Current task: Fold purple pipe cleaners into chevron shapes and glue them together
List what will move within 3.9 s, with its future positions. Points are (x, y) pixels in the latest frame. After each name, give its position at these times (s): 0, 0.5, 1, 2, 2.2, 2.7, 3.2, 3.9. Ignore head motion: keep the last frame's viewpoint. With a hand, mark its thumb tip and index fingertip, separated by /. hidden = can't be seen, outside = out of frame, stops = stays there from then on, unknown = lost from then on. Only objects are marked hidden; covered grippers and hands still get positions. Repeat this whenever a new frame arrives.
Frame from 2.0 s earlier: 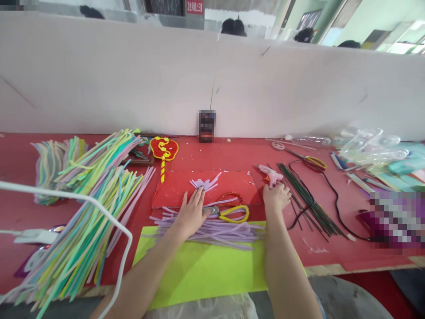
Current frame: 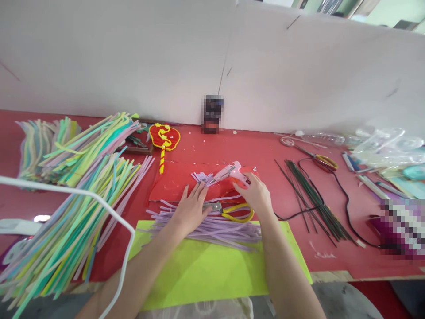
pink hot glue gun: (232, 171) (228, 171) (228, 171) (231, 172) (234, 172) (237, 170) (239, 170) (254, 170)
right hand: (235, 183)/(241, 176) (234, 184)/(238, 177) (235, 184)/(237, 178) (237, 185)/(240, 179) (240, 185)/(242, 178) (242, 184)/(245, 177) (244, 183)/(247, 178) (254, 180)/(260, 180)

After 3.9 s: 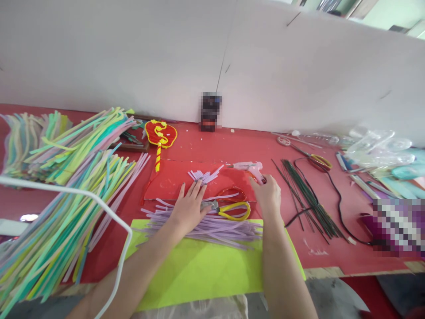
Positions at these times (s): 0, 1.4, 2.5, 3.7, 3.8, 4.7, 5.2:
right hand: (251, 179)/(257, 178) (223, 188)/(211, 177) (222, 192)/(206, 181) (224, 190)/(210, 177) (224, 190)/(210, 176) (219, 192)/(206, 176) (219, 193)/(206, 177)

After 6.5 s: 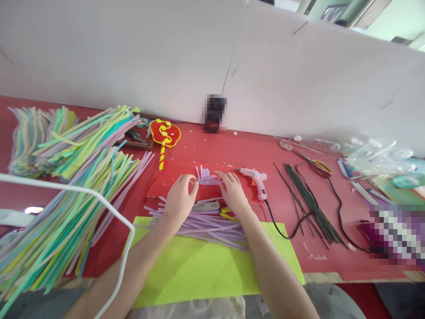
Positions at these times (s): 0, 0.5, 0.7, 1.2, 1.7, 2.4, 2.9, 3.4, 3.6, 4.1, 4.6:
purple pipe cleaner chevron piece: (207, 177) (209, 180) (209, 179) (200, 175) (197, 176) (205, 185) (208, 179) (204, 177) (200, 180) stops
left hand: (196, 183)/(196, 181) (194, 181)/(193, 180) (193, 181)/(193, 180) (193, 174)/(191, 174) (191, 175)/(186, 173) (201, 184)/(199, 174) (204, 187)/(200, 174) (188, 172)/(184, 169) (186, 170)/(185, 169) (191, 182)/(197, 177) (188, 184)/(199, 177)
right hand: (223, 183)/(214, 173) (223, 185)/(225, 186) (223, 182)/(225, 186) (216, 183)/(215, 187) (216, 181)/(215, 185) (212, 180)/(211, 183) (216, 177)/(215, 178) (214, 177)/(215, 174) (209, 179)/(211, 173) (262, 179)/(265, 182) (259, 177)/(260, 181)

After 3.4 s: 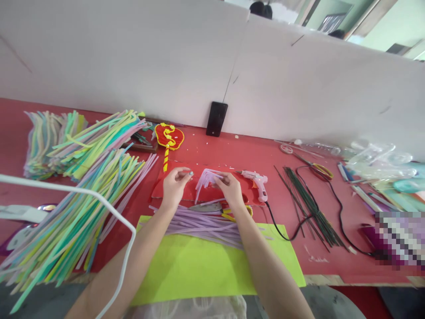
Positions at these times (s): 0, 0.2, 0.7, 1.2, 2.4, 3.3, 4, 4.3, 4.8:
purple pipe cleaner chevron piece: (207, 179) (203, 182) (205, 182) (204, 183) (203, 180) (208, 182) (196, 174) (201, 179) (199, 179)
pink hot glue gun: (257, 179) (257, 179) (258, 180) (257, 177) (253, 167) (249, 168) (245, 168) (244, 168) (237, 170)
left hand: (192, 173)/(188, 171) (190, 172)/(188, 171) (194, 183)/(200, 179) (191, 186)/(202, 178) (193, 193)/(193, 184) (196, 188)/(203, 186) (191, 186)/(193, 188) (202, 193)/(203, 195) (191, 183)/(193, 175)
right hand: (216, 178)/(218, 176) (211, 181)/(214, 175) (264, 181)/(266, 184) (260, 179)/(261, 183) (258, 172)/(257, 178) (252, 170)/(252, 179) (249, 171)/(249, 178) (248, 172)/(247, 178) (242, 173)/(244, 179)

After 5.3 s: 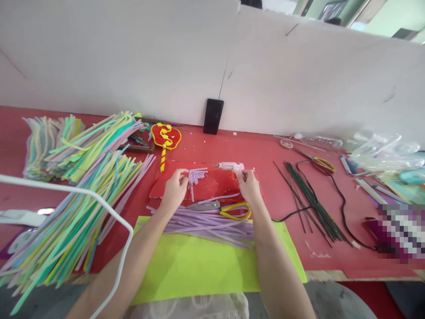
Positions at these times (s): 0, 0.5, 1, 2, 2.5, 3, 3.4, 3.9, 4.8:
pink hot glue gun: (234, 167) (233, 167) (231, 168) (233, 168) (224, 169) (220, 170) (219, 171) stops
left hand: (186, 179)/(189, 174) (183, 182)/(196, 176) (194, 189)/(196, 192) (196, 190)/(201, 183) (196, 183)/(190, 173) (195, 182)/(192, 175) stops
right hand: (238, 170)/(241, 176) (236, 171)/(239, 176) (236, 171)/(238, 177) (237, 171)/(240, 177) (227, 173)/(232, 177) (221, 176)/(228, 174) (220, 182)/(227, 175) (220, 183)/(224, 176) (221, 185)/(224, 177)

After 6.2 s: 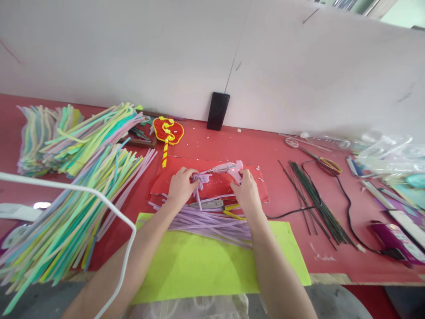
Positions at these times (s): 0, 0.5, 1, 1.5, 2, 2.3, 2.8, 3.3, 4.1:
pink hot glue gun: (231, 168) (231, 168) (228, 169) (233, 168) (256, 171) (259, 175) stops
right hand: (235, 183)/(237, 176) (235, 183)/(237, 176) (234, 184)/(234, 177) (237, 182)/(240, 176) (255, 173)/(262, 172) (222, 175)/(217, 169) (218, 180)/(207, 170) (217, 180)/(207, 172) (218, 182)/(205, 173)

